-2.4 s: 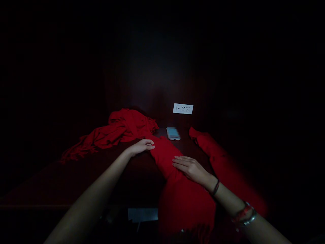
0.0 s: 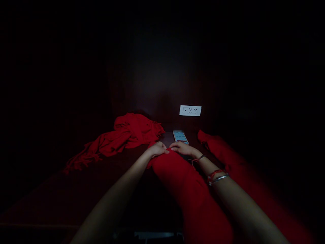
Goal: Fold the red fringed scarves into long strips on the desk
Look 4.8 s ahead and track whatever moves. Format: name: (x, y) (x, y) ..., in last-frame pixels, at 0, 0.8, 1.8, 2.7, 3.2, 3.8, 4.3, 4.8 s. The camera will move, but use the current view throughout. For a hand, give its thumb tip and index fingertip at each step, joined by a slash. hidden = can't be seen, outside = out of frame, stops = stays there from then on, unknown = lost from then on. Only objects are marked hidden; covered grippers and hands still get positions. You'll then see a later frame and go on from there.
red fringed scarf: (188, 188) (188, 188) (184, 185) (174, 176) (173, 177) (172, 183) (185, 193) (181, 184)
right hand: (172, 149)/(168, 151) (162, 153)/(161, 143) (161, 157)/(161, 151) (160, 130)/(160, 133) (169, 125)/(169, 131) (165, 138)/(167, 134) (176, 191)/(167, 181) (162, 142)/(163, 142)

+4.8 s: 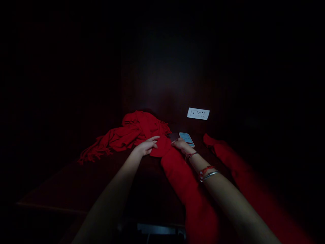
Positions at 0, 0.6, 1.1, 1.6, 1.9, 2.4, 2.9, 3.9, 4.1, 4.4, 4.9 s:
red fringed scarf: (187, 184) (195, 193) (192, 186) (193, 186) (193, 188) (189, 189) (189, 188) (190, 191) (190, 190) (188, 186) (191, 194)
left hand: (158, 147)/(160, 137) (150, 143)/(155, 140) (152, 144)/(152, 138) (148, 144)/(150, 140) (150, 145)/(148, 142) (163, 161)/(157, 159) (175, 154)/(177, 150) (177, 198)/(182, 202) (176, 200)/(181, 203) (175, 192)/(178, 193) (170, 167)/(177, 163)
right hand: (170, 142)/(171, 142) (164, 173)/(164, 158) (163, 167)/(161, 160) (164, 165)/(160, 158) (161, 150)/(159, 143) (174, 165)/(175, 153) (197, 176)/(198, 164) (200, 173)/(195, 167) (204, 176)/(198, 172) (197, 173)/(193, 167) (200, 160)/(196, 159)

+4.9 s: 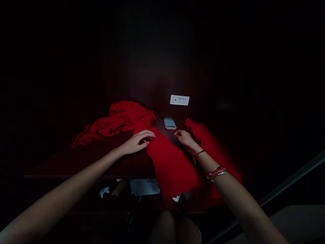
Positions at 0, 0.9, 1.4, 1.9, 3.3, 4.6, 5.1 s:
red fringed scarf: (165, 157) (158, 148) (158, 149) (159, 150) (163, 155) (160, 154) (225, 138)
left hand: (149, 141)/(155, 138) (135, 126)/(135, 121) (135, 126)/(133, 122) (132, 126)/(131, 123) (134, 131)/(132, 131) (145, 111)/(145, 112) (194, 90)/(195, 91)

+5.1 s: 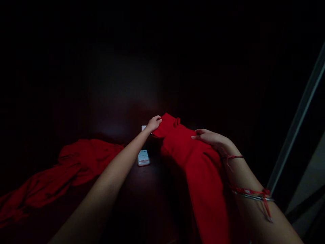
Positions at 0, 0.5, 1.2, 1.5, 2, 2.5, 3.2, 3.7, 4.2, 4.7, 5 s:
red fringed scarf: (198, 166) (188, 173) (188, 183) (187, 181) (189, 177) (187, 179) (189, 179) (193, 183) (193, 186) (185, 172) (185, 172)
left hand: (161, 121)/(162, 122) (170, 140)/(171, 141) (163, 145)/(164, 148) unknown

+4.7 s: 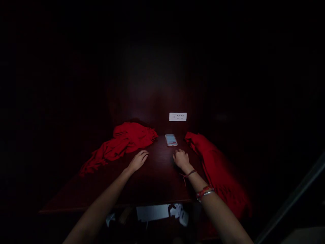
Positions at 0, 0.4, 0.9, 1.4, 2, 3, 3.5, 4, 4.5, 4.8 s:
red fringed scarf: (135, 134) (135, 134) (137, 131) (183, 156) (173, 165) (180, 158) (182, 157) (187, 158) (191, 158) (191, 158)
red fringed scarf: (109, 151) (109, 151) (109, 151) (109, 151) (109, 151) (109, 151) (109, 151) (109, 151) (124, 145) (125, 139)
left hand: (147, 156)/(149, 154) (129, 149)/(131, 143) (125, 146)/(125, 140) (135, 146)/(130, 137) (146, 156)/(145, 146) (134, 153)/(130, 141) (133, 151)/(124, 139) (134, 152)/(127, 139) (133, 150)/(122, 138) (129, 145)/(119, 134)
right hand: (174, 155)/(175, 153) (151, 147)/(152, 146) (145, 136)/(144, 137) (215, 136)/(215, 136) (155, 160)/(153, 152) (185, 135)/(187, 133) (165, 133)/(162, 130) unknown

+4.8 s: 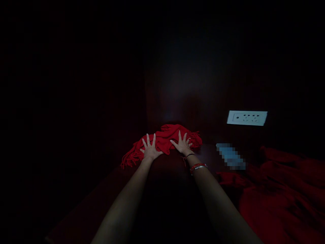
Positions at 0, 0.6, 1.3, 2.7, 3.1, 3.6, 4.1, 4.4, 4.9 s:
red fringed scarf: (272, 200) (272, 200) (272, 200) (207, 180) (205, 184) (205, 172) (212, 173) stops
left hand: (164, 152)/(154, 134) (159, 151)/(147, 136) (177, 172)/(166, 152) (177, 154)/(175, 145) (195, 178)/(202, 159) (189, 158)/(184, 144) (228, 200)/(229, 172) (212, 166)/(208, 156) (215, 169)/(215, 158)
right hand: (171, 140)/(180, 131) (165, 143)/(171, 134) (190, 186)/(193, 165) (312, 173)/(311, 154) (244, 185)/(240, 176) (267, 175)/(256, 160) (280, 161)/(266, 156) (267, 171)/(260, 156) (242, 188)/(233, 171)

